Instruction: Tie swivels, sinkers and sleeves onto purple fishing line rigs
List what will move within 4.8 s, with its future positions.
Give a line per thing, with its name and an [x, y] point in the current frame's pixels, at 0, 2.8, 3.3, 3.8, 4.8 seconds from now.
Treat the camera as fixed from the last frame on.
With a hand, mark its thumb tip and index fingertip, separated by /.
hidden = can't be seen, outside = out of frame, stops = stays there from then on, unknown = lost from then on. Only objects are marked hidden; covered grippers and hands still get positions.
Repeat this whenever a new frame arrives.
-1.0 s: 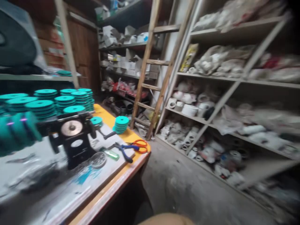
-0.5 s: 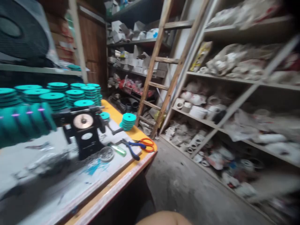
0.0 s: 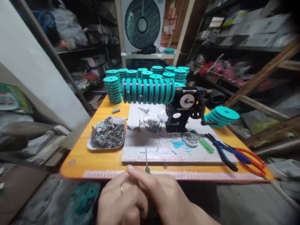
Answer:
purple fishing line rig: [147, 167] [141, 199] [142, 193] [142, 168] [141, 119]
left hand: [144, 213]/[145, 223] [145, 213]/[146, 214] [145, 205]/[146, 203] [131, 202]/[133, 197] [150, 135]/[146, 124]

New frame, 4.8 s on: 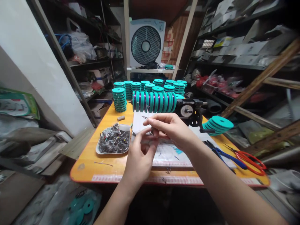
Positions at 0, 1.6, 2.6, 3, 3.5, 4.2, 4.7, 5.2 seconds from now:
purple fishing line rig: [149, 124] [174, 186] [161, 195] [150, 198] [162, 199] [163, 200] stops
left hand: [157, 138]/[152, 129] [170, 204]/[168, 198] [166, 196]/[161, 205] [169, 201]/[165, 206] [164, 198]/[158, 207] [162, 201]/[161, 206] [159, 202]/[161, 209] [156, 201]/[158, 208]
right hand: [147, 120]/[143, 126] [195, 185]/[191, 181] [164, 200]/[164, 197] [159, 203]/[154, 204] [166, 197]/[167, 196] [165, 197]/[163, 200] stops

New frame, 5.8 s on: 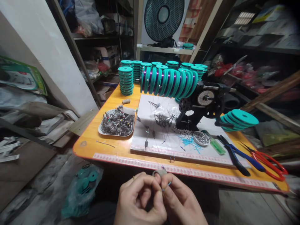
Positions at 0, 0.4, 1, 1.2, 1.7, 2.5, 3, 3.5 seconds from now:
small blue sleeve: [167, 186] [167, 186] [170, 183] [168, 185] [167, 188] [174, 187] [174, 190] [175, 191]
left hand: [159, 193]/[158, 195] [158, 193]/[158, 197] [157, 188]/[154, 185] [162, 189]/[157, 195] [155, 195]/[154, 196] [161, 191]/[156, 189] [161, 191]/[156, 198] [164, 193]/[157, 199]
right hand: [163, 188]/[159, 189] [163, 187]/[160, 189] [166, 183]/[165, 184] [166, 185]/[165, 187] [167, 186]/[165, 190] [171, 188]/[167, 192] [169, 190]/[165, 193] [170, 192]/[166, 194]

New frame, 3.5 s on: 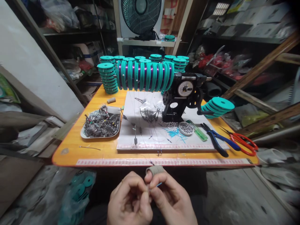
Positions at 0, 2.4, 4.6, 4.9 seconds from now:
purple fishing line rig: [149, 188] [147, 165] [141, 169] [142, 170]
small blue sleeve: [158, 185] [143, 167] [132, 172] [132, 173]
left hand: [148, 188]/[144, 195] [144, 168]/[139, 169] [144, 167]/[136, 175] [141, 168]/[137, 176]
right hand: [151, 187]/[150, 190] [163, 121]/[161, 122] [150, 179]/[144, 177] [149, 179]/[140, 178]

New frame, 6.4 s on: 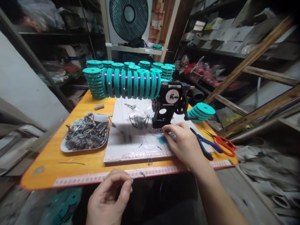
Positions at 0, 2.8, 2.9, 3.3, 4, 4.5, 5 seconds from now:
purple fishing line rig: [137, 178] hidden hidden [139, 180] [140, 187] [140, 191] [136, 190]
small blue sleeve: [133, 179] hidden hidden [134, 183] [136, 190] [139, 194] [134, 190]
right hand: [167, 132]/[164, 130] [178, 131]/[178, 133] [179, 131]/[179, 132] [180, 133]/[177, 131] [143, 187]/[148, 173] [134, 204]/[140, 187] [141, 188]/[139, 195]

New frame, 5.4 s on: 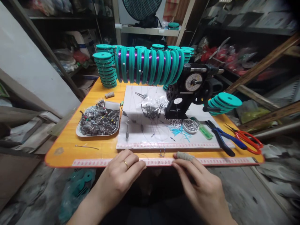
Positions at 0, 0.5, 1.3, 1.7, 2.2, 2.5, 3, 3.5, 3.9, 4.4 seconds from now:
purple fishing line rig: [159, 162] [154, 164] [170, 162] [168, 162] [166, 162] [166, 162] [167, 162] [166, 162] [153, 174] [142, 178]
small blue sleeve: hidden hidden hidden hidden hidden hidden hidden hidden [153, 174] [142, 179]
left hand: [139, 166]/[145, 166] [147, 163]/[151, 166] [157, 163]/[160, 166] [151, 164]/[156, 165] [146, 164]/[152, 165] [146, 164]/[152, 165] [147, 165]/[153, 165] [147, 164]/[152, 165] [142, 171]/[148, 173] [139, 177]/[132, 171]
right hand: [178, 166]/[175, 162] [163, 180]/[159, 162] [187, 178]/[182, 159] [189, 180]/[182, 159] [187, 180]/[182, 160] [188, 181]/[183, 160] [188, 181]/[183, 161] [189, 183]/[186, 163] [163, 172]/[157, 169] [148, 178]/[144, 179]

